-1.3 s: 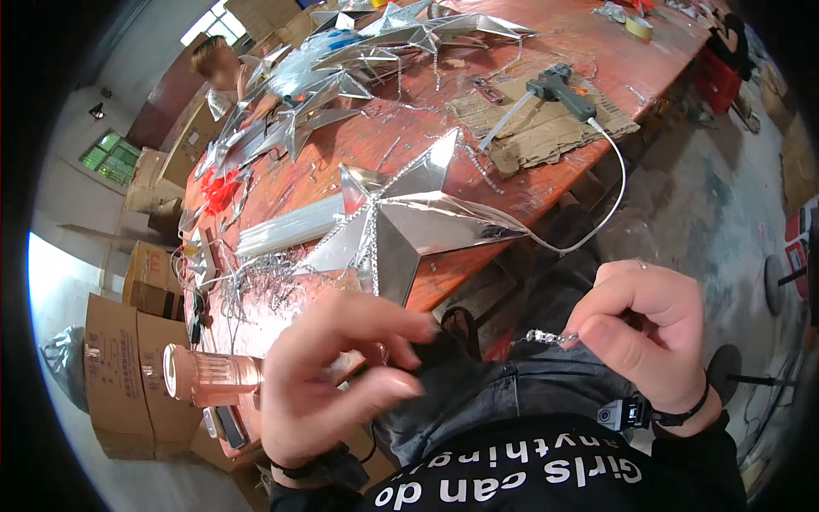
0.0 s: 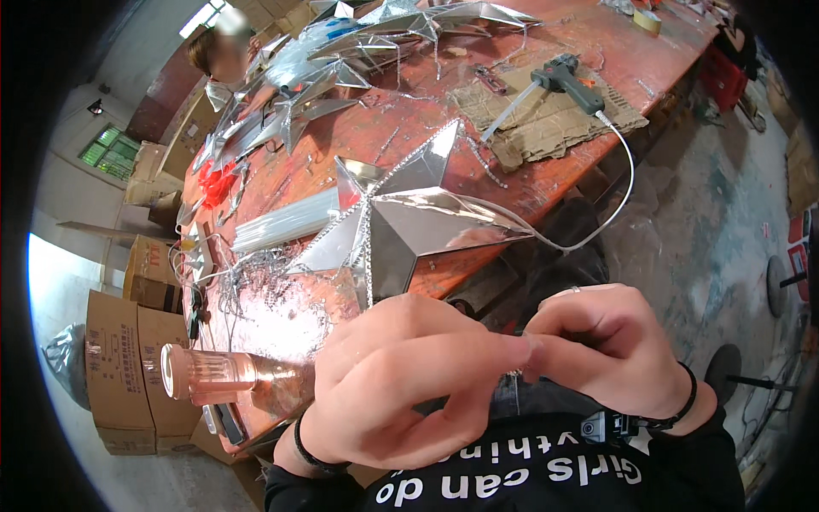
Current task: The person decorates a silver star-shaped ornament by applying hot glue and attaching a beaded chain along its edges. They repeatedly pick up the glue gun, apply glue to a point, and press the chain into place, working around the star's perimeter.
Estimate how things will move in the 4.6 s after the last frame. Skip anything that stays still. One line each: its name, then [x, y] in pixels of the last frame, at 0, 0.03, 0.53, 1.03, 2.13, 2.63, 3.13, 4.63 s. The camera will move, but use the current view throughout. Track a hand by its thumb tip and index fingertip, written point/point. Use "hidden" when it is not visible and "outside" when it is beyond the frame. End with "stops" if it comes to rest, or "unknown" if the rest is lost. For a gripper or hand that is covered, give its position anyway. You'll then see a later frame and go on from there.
silver beaded chain: [516, 371] [516, 369] [480, 281] [464, 235] [471, 226] [463, 233] [464, 230] [461, 220]
left hand: [473, 369]/[504, 343] [471, 369]/[504, 341] [381, 258]/[350, 211] [361, 215]/[352, 177] [350, 247]/[370, 211] [348, 250]/[367, 212] [343, 256]/[365, 215] [351, 239]/[354, 175]
right hand: [527, 355]/[526, 360] [525, 356]/[525, 361] [573, 313]/[575, 331] [559, 275]/[571, 285] [573, 232]/[583, 262] [560, 245]/[577, 276] [555, 239]/[576, 271] [525, 246]/[511, 217]

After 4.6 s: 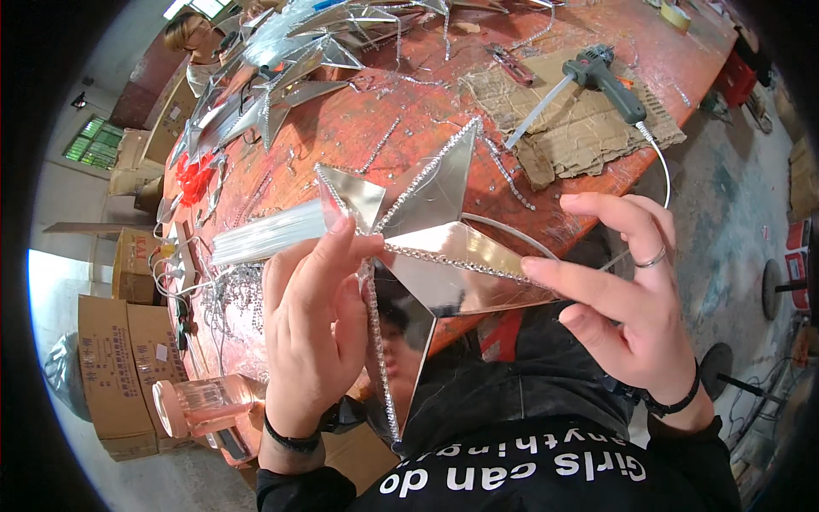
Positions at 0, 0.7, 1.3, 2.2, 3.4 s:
left hand: [346, 284]/[345, 215] [355, 272]/[310, 190] [138, 325]/[107, 321] [523, 391]/[534, 384] [492, 314]/[490, 300]
right hand: [565, 314]/[547, 267] [718, 341]/[746, 224] [764, 310]/[777, 275] [562, 283]/[556, 282] [556, 274]/[554, 276]

